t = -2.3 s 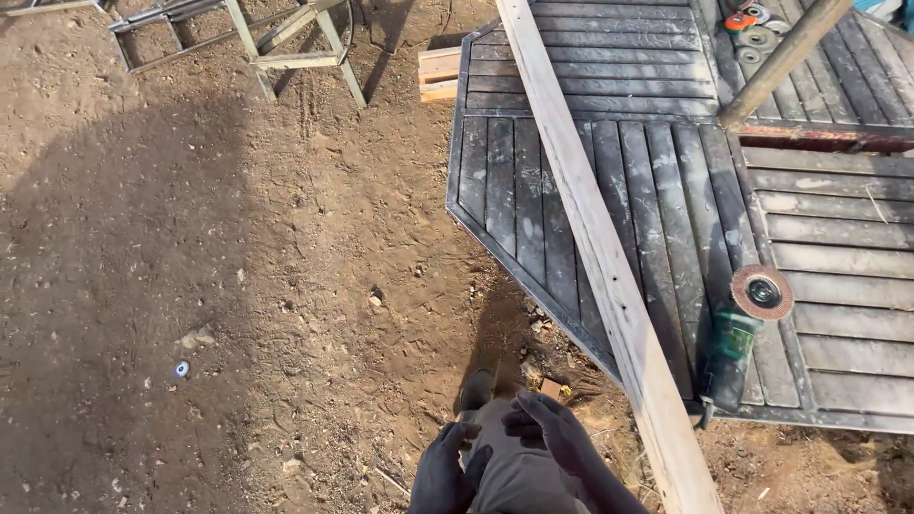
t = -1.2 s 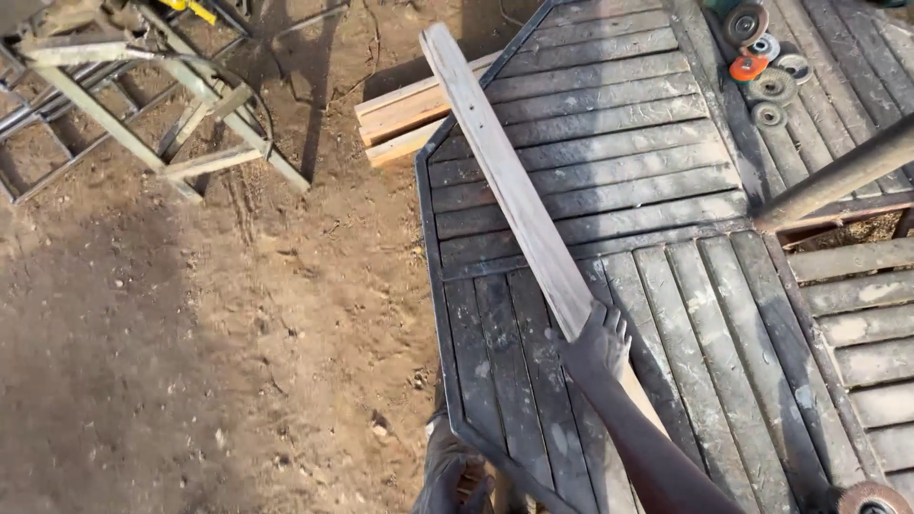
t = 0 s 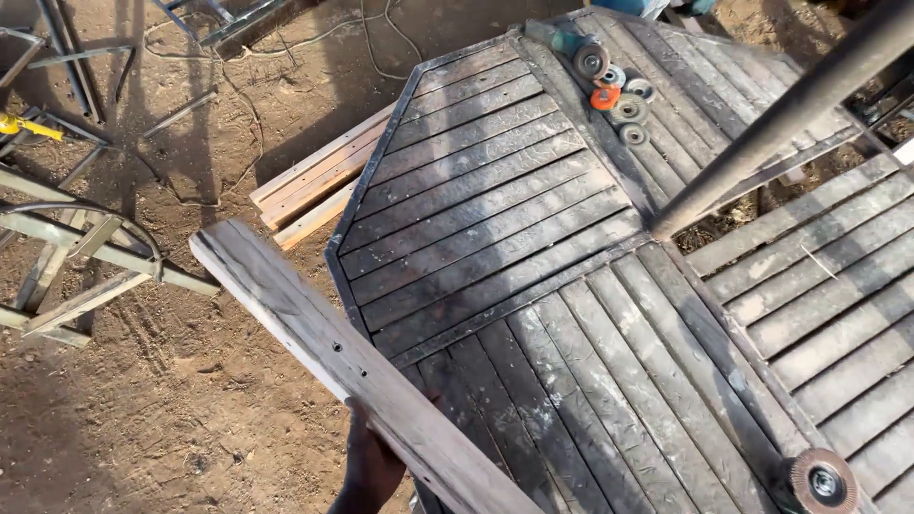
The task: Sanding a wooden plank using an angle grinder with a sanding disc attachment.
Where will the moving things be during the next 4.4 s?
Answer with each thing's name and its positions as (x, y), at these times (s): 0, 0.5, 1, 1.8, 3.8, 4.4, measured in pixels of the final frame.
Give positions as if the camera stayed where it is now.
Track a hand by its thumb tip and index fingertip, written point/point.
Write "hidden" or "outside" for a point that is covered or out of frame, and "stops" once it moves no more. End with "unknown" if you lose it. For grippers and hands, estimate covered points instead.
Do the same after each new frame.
long pale wooden plank with drilled holes: (407, 421) (440, 499) outside outside outside outside

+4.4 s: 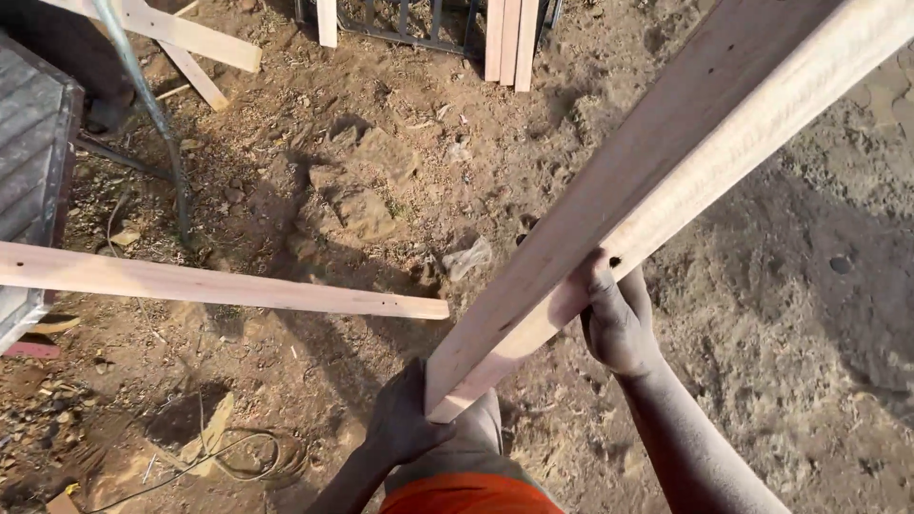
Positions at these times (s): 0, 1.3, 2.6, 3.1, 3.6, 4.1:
long pale wooden plank with drilled holes: (657, 186) outside outside outside outside outside
left hand: (452, 427)/(429, 380) outside outside outside outside outside
right hand: (598, 266)/(581, 219) outside outside outside outside outside

